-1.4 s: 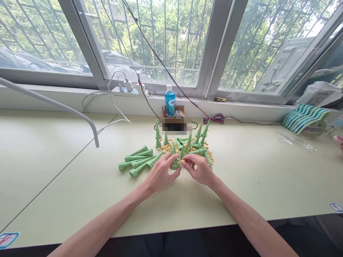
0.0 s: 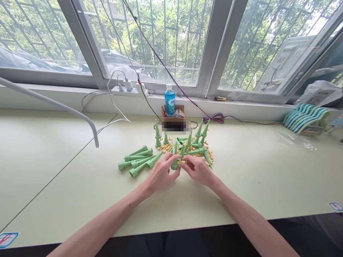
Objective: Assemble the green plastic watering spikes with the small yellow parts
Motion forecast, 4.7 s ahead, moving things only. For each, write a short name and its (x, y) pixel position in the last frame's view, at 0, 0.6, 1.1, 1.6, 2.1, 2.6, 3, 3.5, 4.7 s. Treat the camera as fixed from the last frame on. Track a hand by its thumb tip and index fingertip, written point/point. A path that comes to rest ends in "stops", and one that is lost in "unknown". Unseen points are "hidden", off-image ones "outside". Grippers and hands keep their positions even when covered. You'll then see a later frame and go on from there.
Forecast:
right hand: (181, 164)/(183, 166) (182, 165)/(183, 167) (181, 164)/(182, 166) (181, 165)/(182, 165) (182, 164)/(182, 165) (181, 165)/(182, 165) (181, 164)/(183, 167) (182, 163)/(189, 171) (182, 165)/(182, 165)

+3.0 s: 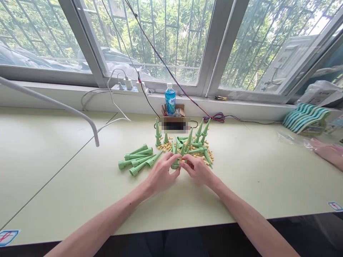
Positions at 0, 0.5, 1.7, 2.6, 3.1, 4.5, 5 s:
right hand: (181, 163)/(183, 166) (182, 162)/(189, 170) (182, 164)/(182, 164) (182, 162)/(183, 165) (182, 163)/(184, 167) (182, 163)/(184, 167) (182, 163)/(186, 168)

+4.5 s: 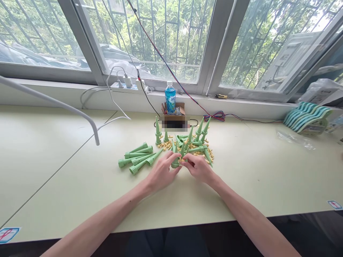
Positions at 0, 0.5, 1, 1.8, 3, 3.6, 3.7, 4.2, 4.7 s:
small yellow valve: (181, 161) (181, 162) (181, 162) (181, 166) (179, 168) (179, 169) (179, 169) (179, 163) (179, 163)
left hand: (180, 165)/(182, 158) (179, 165)/(182, 158) (180, 164)/(183, 156) (179, 171)/(186, 159) (179, 176)/(186, 170) (178, 176)/(186, 170) (178, 176)/(186, 170) (179, 167)/(181, 162) (181, 167)/(180, 165)
right hand: (182, 162)/(184, 165) (182, 162)/(186, 167) (182, 163)/(186, 167) (177, 169)/(182, 167) (176, 172)/(182, 173) (176, 173)/(182, 173) (176, 173)/(181, 173) (180, 165)/(184, 169) (181, 164)/(188, 171)

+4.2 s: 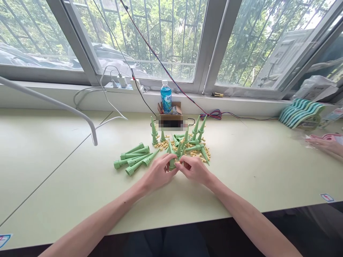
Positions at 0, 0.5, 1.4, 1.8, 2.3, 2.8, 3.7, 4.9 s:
green plastic watering spike: (171, 157) (171, 158) (172, 157) (171, 159) (171, 156) (172, 155) (170, 154) (142, 136)
small yellow valve: (176, 163) (176, 163) (177, 162) (177, 163) (177, 164) (177, 164) (176, 162) (146, 140)
left hand: (176, 166)/(179, 162) (178, 167)/(177, 165) (175, 165)/(179, 157) (175, 164)/(176, 147) (176, 162)/(172, 167) (175, 164)/(173, 166) (174, 158)/(166, 166) (147, 135)/(146, 139)
right hand: (177, 165)/(182, 169) (178, 163)/(186, 170) (195, 147)/(200, 160) (188, 154)/(196, 165) (185, 155)/(193, 166) (177, 167)/(185, 177) (150, 220)/(167, 202) (141, 206)/(157, 198)

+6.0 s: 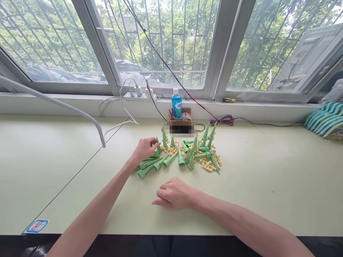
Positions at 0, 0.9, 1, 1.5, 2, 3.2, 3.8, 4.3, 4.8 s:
green plastic watering spike: (170, 159) (173, 157) (172, 157) (172, 156) (174, 157) (182, 163) (182, 163) (182, 165) (181, 161)
small yellow valve: hidden hidden hidden hidden hidden hidden hidden (187, 184) (185, 176)
left hand: (161, 142)/(158, 147) (175, 158)/(174, 161) (175, 159)/(174, 161) (173, 157)/(174, 157) (178, 158)/(179, 152) (184, 169)/(182, 171) (183, 163)/(184, 163) (184, 167)/(187, 166) (184, 168)/(185, 168)
right hand: (152, 204)/(167, 200) (154, 202)/(168, 199) (154, 201)/(168, 199) (156, 199)/(169, 197) (197, 162)/(202, 169) (199, 160)/(199, 163) (203, 168)/(206, 169) (193, 186)/(195, 187) (186, 175)/(189, 179)

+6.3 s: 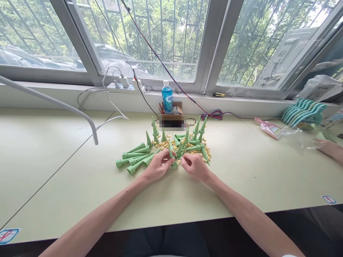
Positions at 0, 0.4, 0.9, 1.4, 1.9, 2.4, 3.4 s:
left hand: (176, 158)/(176, 158) (176, 158)/(176, 157) (176, 157)/(175, 158) (176, 158)/(175, 159) (177, 161)/(176, 161) (176, 159)/(176, 159) (171, 150)/(173, 158)
right hand: (182, 159)/(189, 166) (182, 159)/(187, 166) (182, 158)/(187, 166) (176, 164)/(182, 166) (177, 162)/(186, 170) (178, 161)/(186, 170) (181, 157)/(183, 164)

